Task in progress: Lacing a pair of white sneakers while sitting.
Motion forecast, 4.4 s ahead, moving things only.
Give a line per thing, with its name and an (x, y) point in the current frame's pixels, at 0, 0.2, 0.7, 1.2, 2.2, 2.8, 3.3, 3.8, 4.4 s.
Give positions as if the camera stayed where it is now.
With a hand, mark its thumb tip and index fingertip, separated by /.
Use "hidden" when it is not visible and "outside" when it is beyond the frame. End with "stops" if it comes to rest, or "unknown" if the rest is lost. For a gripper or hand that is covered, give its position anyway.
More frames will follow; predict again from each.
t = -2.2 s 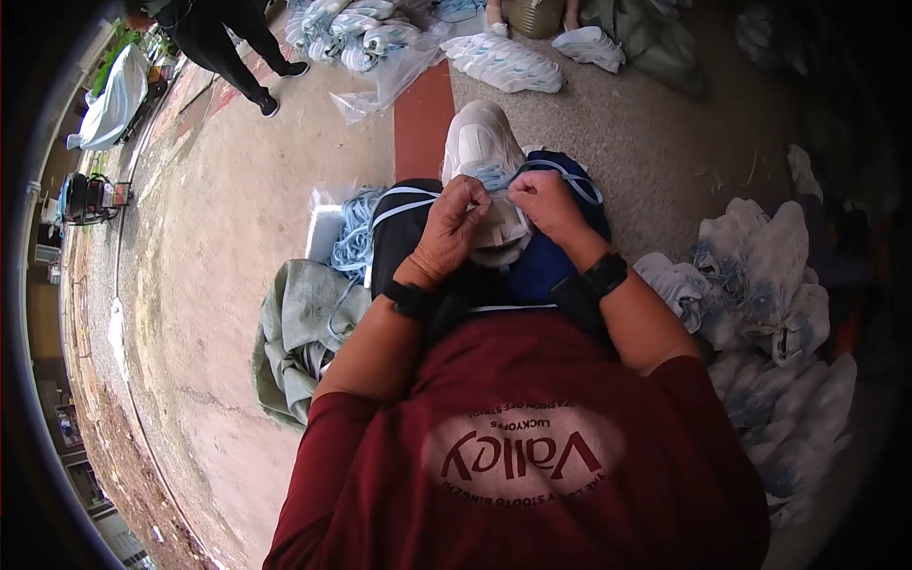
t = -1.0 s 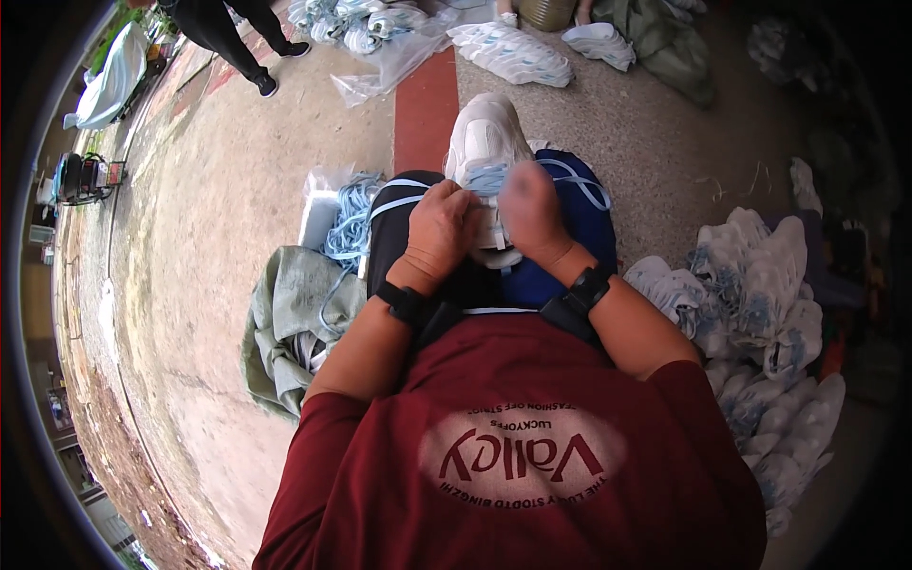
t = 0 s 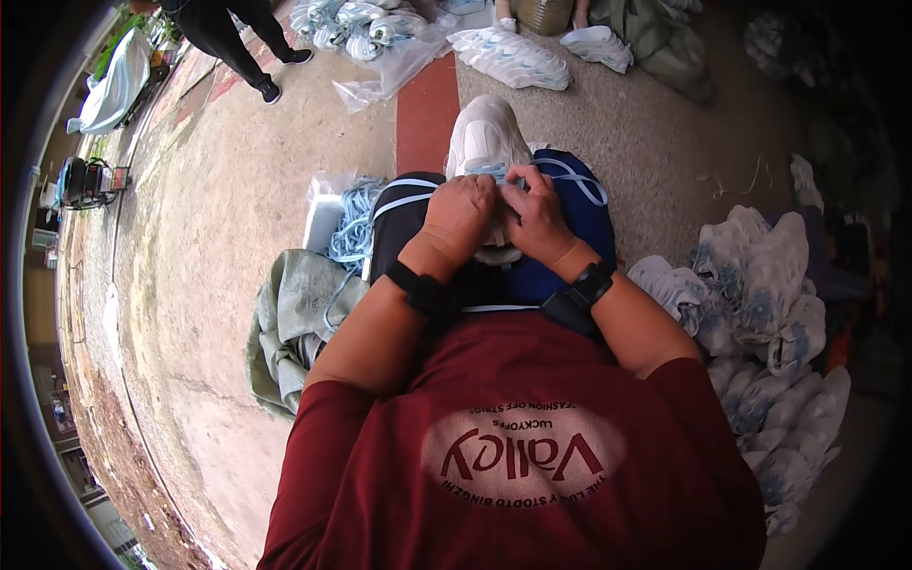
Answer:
left hand: (481, 202)/(487, 188) (456, 204)/(459, 194) (454, 202)/(455, 204) (262, 277)/(265, 278) (469, 183)/(467, 195) (462, 174)/(459, 188) (462, 194)/(443, 195) (390, 220)/(387, 218) (400, 340)/(394, 341)
right hand: (508, 205)/(504, 200) (503, 203)/(501, 199) (515, 197)/(520, 198) (708, 216)/(705, 212) (519, 173)/(522, 183) (518, 180)/(528, 192) (547, 186)/(552, 183) (635, 201)/(635, 201) (656, 217)/(661, 215)

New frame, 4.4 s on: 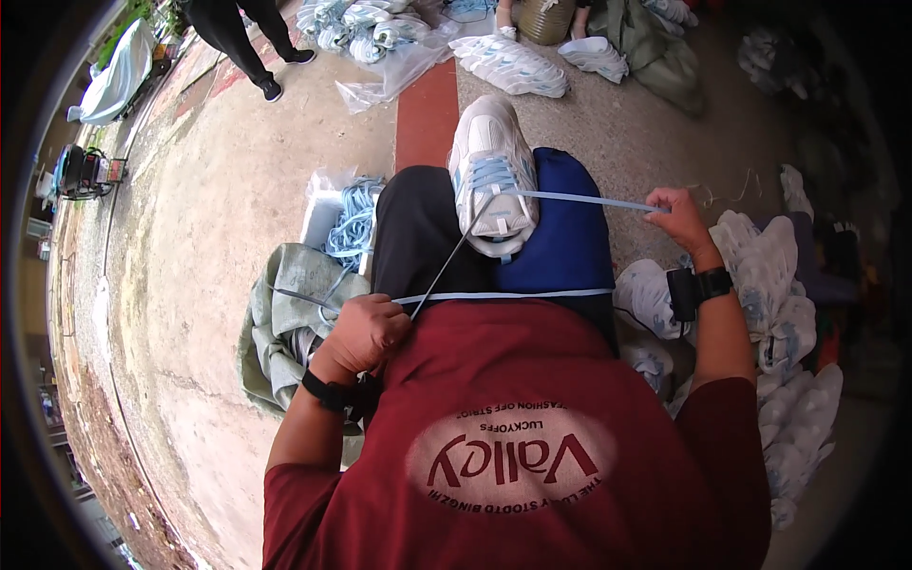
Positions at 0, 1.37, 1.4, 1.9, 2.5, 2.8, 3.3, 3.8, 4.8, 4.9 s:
left hand: (401, 327)/(394, 327) (251, 276)/(246, 284) (261, 277)/(255, 289) (450, 226)/(445, 227) (454, 184)/(449, 192) (454, 187)/(450, 188) (466, 187)/(462, 188) (475, 189)/(466, 188) (461, 195)/(464, 190) (462, 195)/(463, 192)
right hand: (649, 215)/(653, 213) (759, 236)/(761, 235) (754, 239)/(758, 237) (534, 198)/(541, 197) (522, 185)/(531, 187) (524, 198)/(529, 197) (534, 191)/(537, 191) (536, 191)/(540, 188) (481, 195)/(480, 193) (478, 196)/(474, 194)

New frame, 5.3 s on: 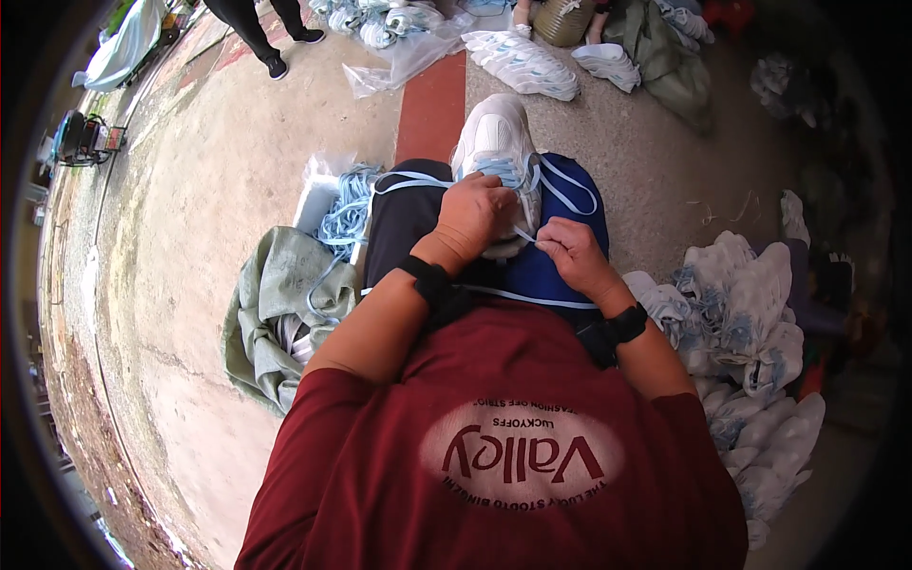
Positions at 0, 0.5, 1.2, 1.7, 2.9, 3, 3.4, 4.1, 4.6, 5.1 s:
left hand: (507, 208)/(509, 199) (512, 206)/(513, 201) (420, 216)/(420, 217) (317, 251)/(314, 243) (493, 190)/(486, 186) (492, 191)/(486, 186) (486, 191)/(477, 184) (486, 192)/(468, 190) (428, 188)/(421, 188) (468, 218)/(458, 187)
right hand: (545, 242)/(546, 242) (538, 226)/(536, 220) (644, 222)/(643, 213) (614, 220)/(617, 202) (523, 194)/(535, 195) (522, 193)/(535, 195) (530, 190)/(548, 196) (537, 189)/(546, 194) (608, 199)/(615, 197) (543, 222)/(550, 192)

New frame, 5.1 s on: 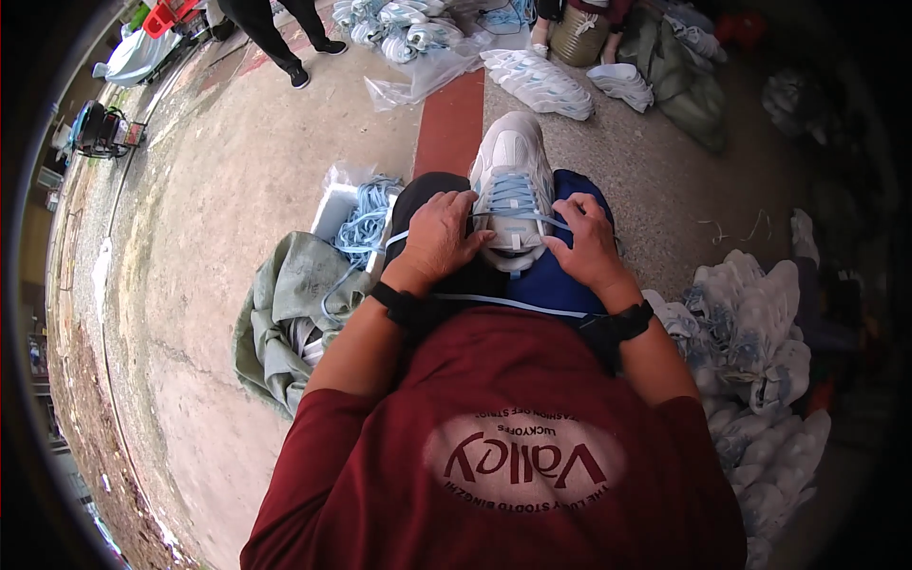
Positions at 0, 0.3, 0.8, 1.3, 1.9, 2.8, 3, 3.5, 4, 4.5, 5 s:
light blue shoelace: (512, 198) (512, 196) (515, 180) (515, 191) (516, 186) (514, 185) (514, 185) (516, 186) (509, 173) (515, 184) (509, 182)
left hand: (482, 228)/(474, 198) (487, 221)/(485, 195) (490, 184)/(486, 179) (438, 219)/(440, 217) (324, 283)/(325, 283) (404, 241)/(403, 252) (463, 219)/(457, 228) (484, 191)/(476, 197) (477, 187)/(472, 194) stops
right hand: (554, 234)/(561, 205) (536, 230)/(544, 206) (548, 202)/(556, 198) (592, 220)/(595, 222) (703, 274)/(704, 280) (581, 242)/(586, 246) (558, 221)/(564, 224) (555, 208)/(563, 217) (549, 197)/(556, 206) (547, 198)/(554, 205) (537, 194)/(545, 199)

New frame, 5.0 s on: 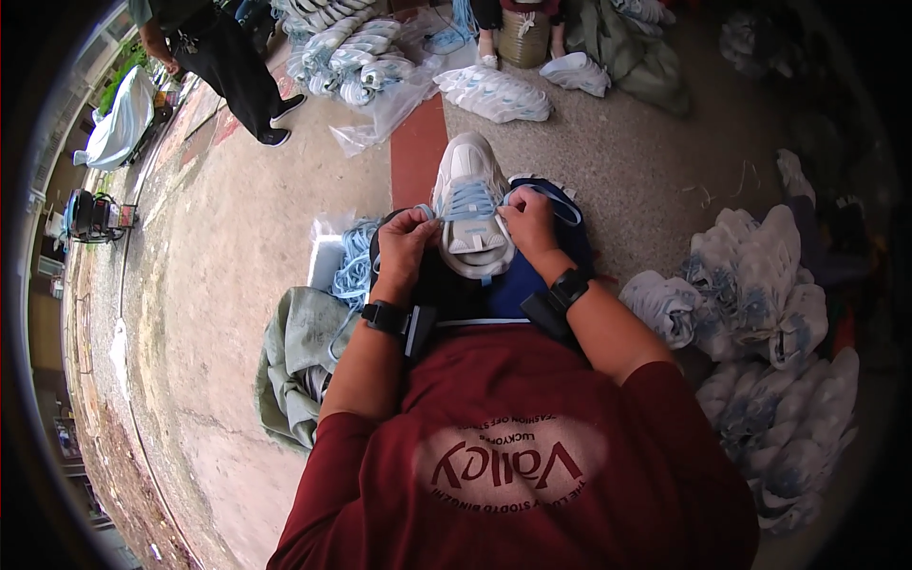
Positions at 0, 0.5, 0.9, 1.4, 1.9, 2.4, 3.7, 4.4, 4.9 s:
left hand: (435, 219)/(435, 222) (489, 231)/(490, 225) (492, 222)/(486, 220) (397, 217)/(397, 226) (449, 208)/(445, 207) (461, 229)/(453, 233) (483, 222)/(474, 218) (380, 238)/(376, 239) (365, 256)/(368, 252)
right hand: (501, 207)/(510, 210) (505, 217)/(510, 217) (509, 216)/(512, 216) (465, 226)/(463, 223) (468, 219)/(466, 214) (471, 226)/(468, 225) (550, 204)/(547, 215) (564, 227)/(567, 222) (624, 219)/(621, 219)

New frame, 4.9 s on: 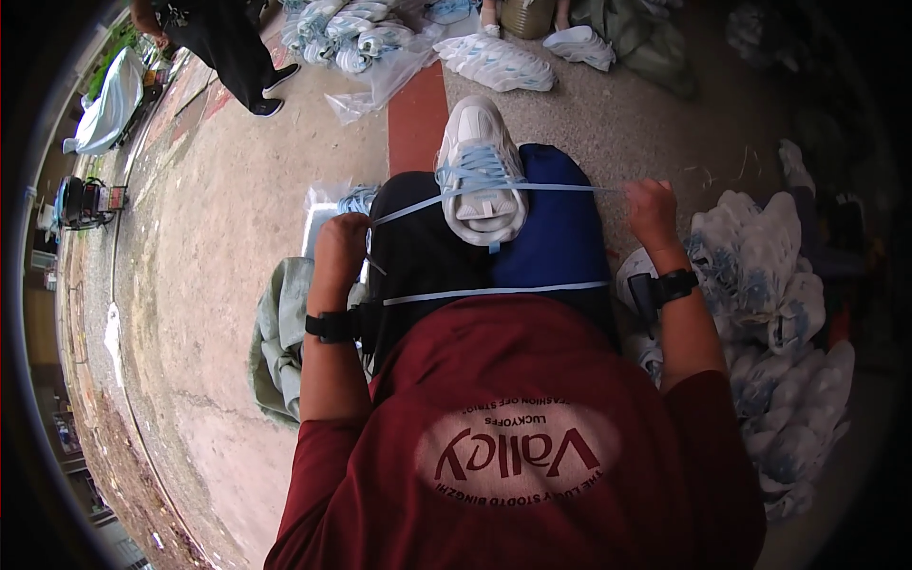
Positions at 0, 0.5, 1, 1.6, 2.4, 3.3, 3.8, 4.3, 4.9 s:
left hand: (363, 224)/(366, 221) (339, 244)/(334, 244) (496, 203)/(489, 208) (496, 198)/(493, 197) (511, 197)/(504, 196) (426, 169)/(422, 178) (442, 185)/(439, 182) (451, 184)/(450, 180) (470, 210)/(466, 212)
right hand: (633, 191)/(630, 192) (642, 198)/(646, 202) (515, 169)/(529, 173) (512, 185)/(517, 190) (521, 191)/(519, 190) (500, 189)/(500, 180) (474, 204)/(466, 191) (480, 202)/(471, 185) (482, 210)/(480, 205)

